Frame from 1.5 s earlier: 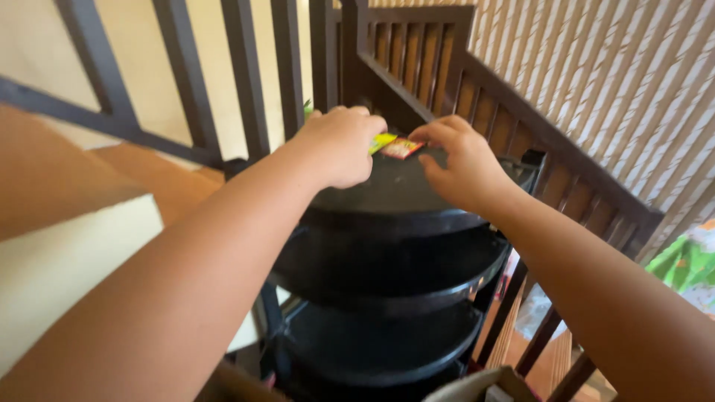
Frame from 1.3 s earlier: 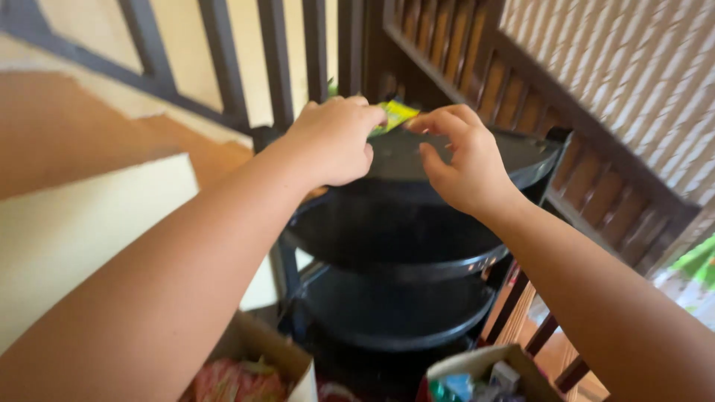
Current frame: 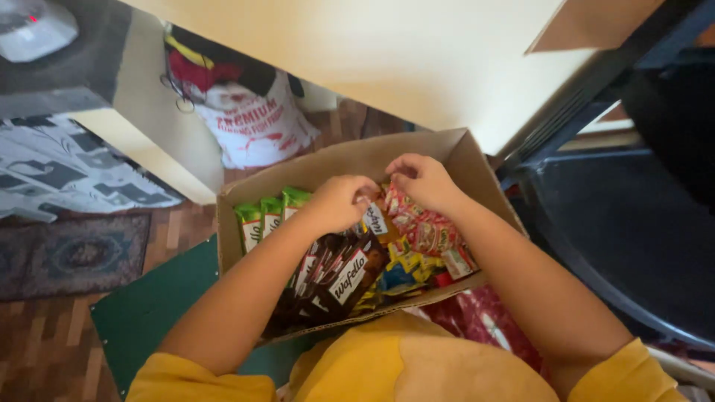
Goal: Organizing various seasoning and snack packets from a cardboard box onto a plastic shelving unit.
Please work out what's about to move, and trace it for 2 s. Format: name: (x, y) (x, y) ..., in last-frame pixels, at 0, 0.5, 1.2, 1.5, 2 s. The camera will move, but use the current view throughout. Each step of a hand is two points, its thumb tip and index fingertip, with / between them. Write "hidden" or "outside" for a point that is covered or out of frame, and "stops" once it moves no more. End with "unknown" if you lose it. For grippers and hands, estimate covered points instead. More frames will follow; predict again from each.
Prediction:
red and white seasoning packet: hidden (399, 191) (400, 187) (382, 189) (374, 197)
left hand: (366, 201)/(375, 190) (388, 213)/(382, 209) (389, 193)/(388, 190) (373, 185)/(368, 184) (368, 186)/(366, 188)
right hand: (395, 180)/(392, 174) (411, 200)/(412, 191) (410, 202)/(402, 187) (384, 195)/(376, 177) (377, 182)/(374, 181)

